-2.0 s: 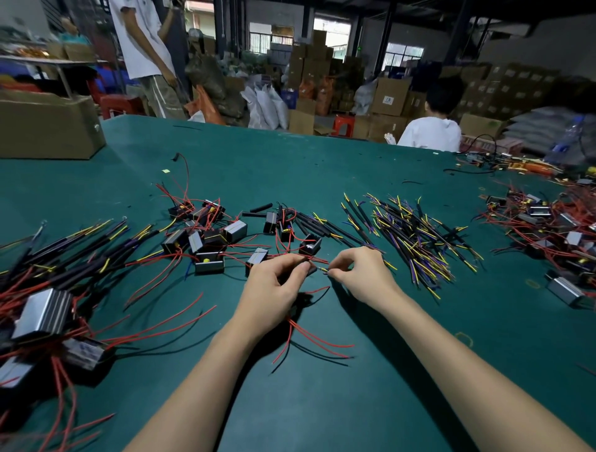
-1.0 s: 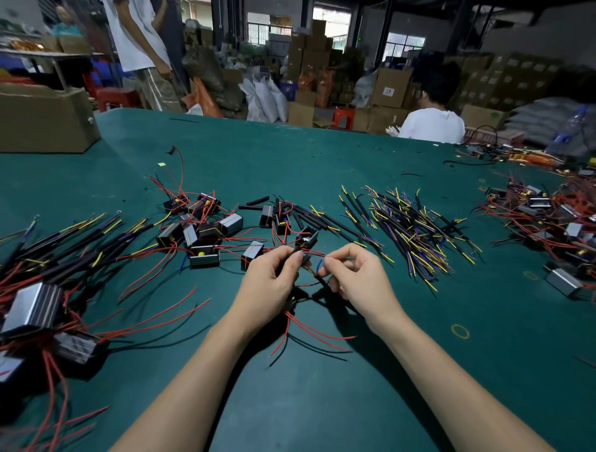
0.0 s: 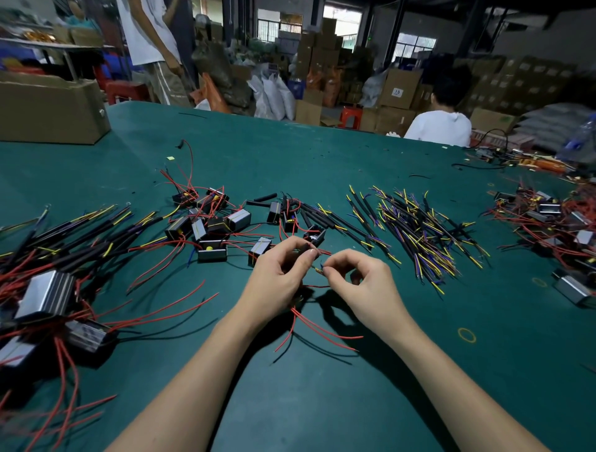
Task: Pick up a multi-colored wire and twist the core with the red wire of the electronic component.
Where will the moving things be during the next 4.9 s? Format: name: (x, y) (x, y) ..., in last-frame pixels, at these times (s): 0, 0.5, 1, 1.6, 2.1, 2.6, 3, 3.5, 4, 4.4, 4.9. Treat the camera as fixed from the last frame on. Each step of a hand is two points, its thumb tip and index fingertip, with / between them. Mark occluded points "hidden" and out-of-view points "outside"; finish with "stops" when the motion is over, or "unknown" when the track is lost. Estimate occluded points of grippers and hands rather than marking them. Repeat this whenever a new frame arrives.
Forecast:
black electronic component with red wires: (294, 300) (294, 305) (293, 305) (290, 311) (288, 312) (290, 320) (280, 315) (287, 322) (286, 318) (290, 320) (291, 322)
black-sleeved yellow and purple wire: (352, 277) (352, 272) (351, 270) (349, 276) (350, 273) (380, 291) (367, 280) (366, 279) (361, 279) (357, 280) (358, 275)
left hand: (313, 250)/(316, 256) (317, 257)/(319, 264) (316, 256)/(319, 262) (319, 260)/(319, 270) (324, 266)/(325, 261) (322, 271)/(320, 269) (312, 266)/(312, 278) (322, 267)/(322, 266) (318, 259)/(312, 275) (316, 259)/(318, 263) (320, 260)/(322, 261)
right hand: (325, 268)/(324, 273) (330, 267)/(328, 268) (327, 263)/(325, 266) (327, 269)/(329, 270) (331, 270)/(331, 271) (334, 276)/(331, 274) (322, 270)/(323, 274) (321, 272)/(331, 275) (338, 259)/(333, 268) (325, 265)/(322, 274) (328, 265)/(328, 265)

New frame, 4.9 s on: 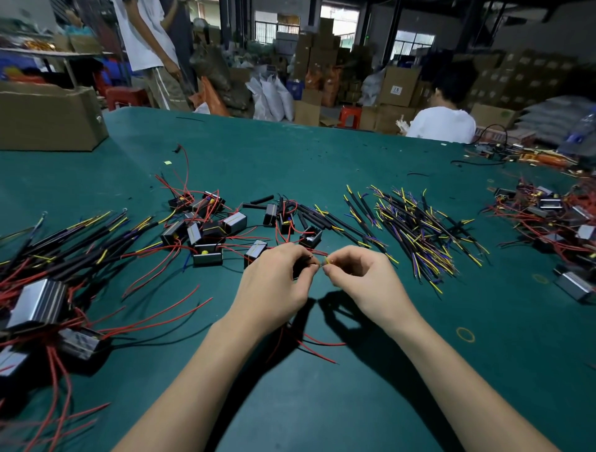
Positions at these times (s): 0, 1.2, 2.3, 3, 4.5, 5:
black electronic component with red wires: (287, 325) (278, 316) (278, 325) (272, 317) (273, 319) (280, 324)
black-sleeved yellow and purple wire: (354, 277) (358, 270) (360, 276) (368, 291) (370, 304) (366, 303)
left hand: (316, 263)/(317, 263) (317, 258)/(320, 264) (320, 264)/(317, 270) (313, 264)/(315, 262) (309, 270)/(312, 270) (313, 271)/(306, 274)

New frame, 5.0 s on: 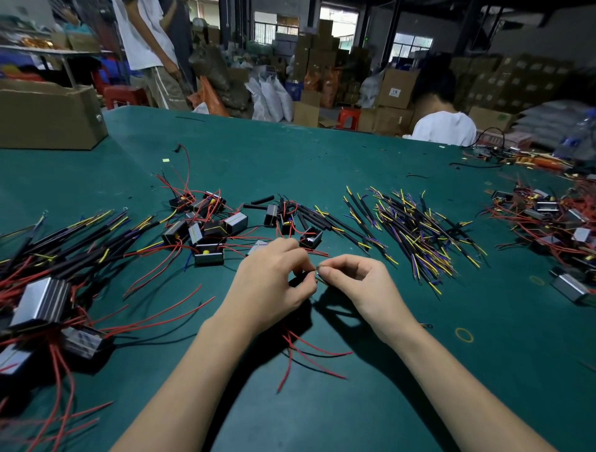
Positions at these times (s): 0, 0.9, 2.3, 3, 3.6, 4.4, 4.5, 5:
black electronic component with red wires: (282, 324) (276, 322) (277, 314) (274, 317) (274, 318) (274, 316) (273, 318) (280, 326)
black-sleeved yellow and purple wire: (368, 303) (369, 297) (350, 278) (349, 283) (348, 289) (354, 294) (367, 307) (363, 295)
right hand: (319, 271)/(317, 271) (318, 273)/(316, 275) (317, 271)/(320, 260) (317, 275)/(320, 257) (317, 276)/(325, 264) (313, 275)/(316, 278) (316, 274)/(318, 277) (323, 272)/(324, 277)

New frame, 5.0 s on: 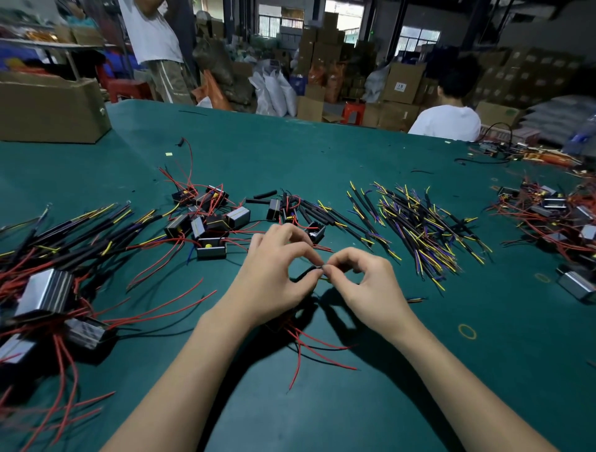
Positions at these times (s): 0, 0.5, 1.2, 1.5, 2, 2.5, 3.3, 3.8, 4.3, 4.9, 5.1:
black electronic component with red wires: (281, 321) (275, 319) (280, 323) (275, 321) (283, 325) (280, 322) (280, 310) (278, 318) (276, 308) (276, 312) (278, 312)
black-sleeved yellow and purple wire: (365, 291) (363, 276) (365, 293) (357, 282) (368, 288) (366, 285) (373, 272) (373, 278) (371, 262) (369, 258) (368, 258)
left hand: (323, 271)/(321, 266) (318, 263)/(313, 275) (324, 268)/(319, 278) (320, 263)/(316, 272) (327, 271)/(322, 275) (324, 272)/(318, 270) (314, 269)/(324, 263) (322, 270)/(321, 268) (309, 263)/(310, 273) (309, 278)/(315, 281) (311, 281)/(322, 283)
right hand: (325, 267)/(325, 272) (327, 261)/(329, 270) (329, 275)/(329, 280) (320, 270)/(323, 276) (327, 280)/(330, 282) (330, 273)/(336, 277) (337, 273)/(336, 276) (342, 277)/(342, 275) (346, 269)/(347, 269) (348, 265)/(347, 267) (350, 261)/(347, 266)

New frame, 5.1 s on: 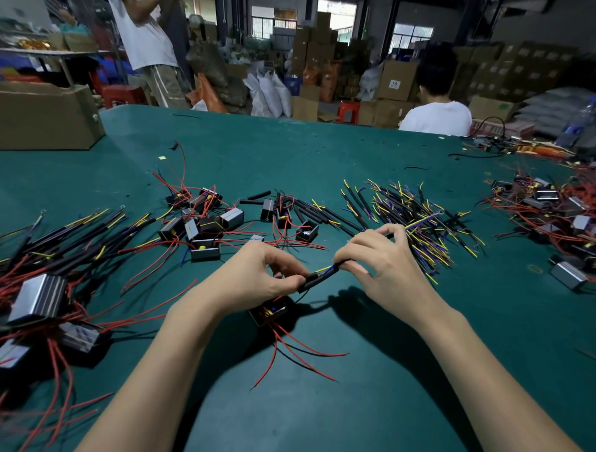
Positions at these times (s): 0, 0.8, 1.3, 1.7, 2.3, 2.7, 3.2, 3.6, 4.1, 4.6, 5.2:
black-sleeved yellow and purple wire: (359, 254) (361, 270) (358, 278) (361, 283) (361, 294) (357, 286) (358, 282) (354, 276) (350, 270) (350, 265) (356, 269)
left hand: (303, 279)/(314, 281) (303, 272)/(314, 274) (303, 279)/(317, 278) (304, 276)/(313, 277) (306, 281)/(317, 281) (308, 276)/(315, 280) (324, 276)/(323, 267) (310, 268)/(316, 265) (317, 270)/(321, 268) (320, 269)/(327, 271) (325, 266)/(331, 267)
right hand: (341, 258)/(338, 263) (320, 270)/(324, 272) (316, 275)/(317, 277) (326, 273)/(331, 266) (325, 281)/(326, 285) (326, 278)/(325, 281) (330, 270)/(329, 261) (334, 266)/(335, 281) (334, 263)/(336, 275) (333, 258)/(332, 266) (340, 263)/(339, 263)

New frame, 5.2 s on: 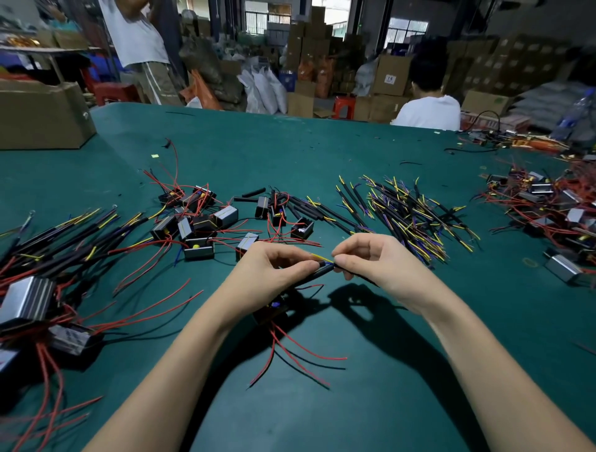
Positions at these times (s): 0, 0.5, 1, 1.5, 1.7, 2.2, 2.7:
black electronic component with red wires: (270, 309) (267, 321) (268, 314) (261, 317) (260, 307) (281, 277) (274, 286)
black-sleeved yellow and purple wire: (350, 266) (347, 271) (347, 266) (347, 272) (344, 257) (356, 209) (353, 233)
left hand: (318, 262)/(325, 264) (323, 264)/(320, 270) (312, 256)/(307, 268) (312, 261)/(303, 276) (284, 222)/(289, 237) (302, 233)/(303, 221) (306, 240)/(310, 248)
right hand: (334, 260)/(333, 259) (328, 265)/(329, 265) (327, 264)/(330, 267) (316, 268)/(321, 269) (317, 252)/(315, 253) (337, 209)/(333, 208) (332, 229)/(326, 230)

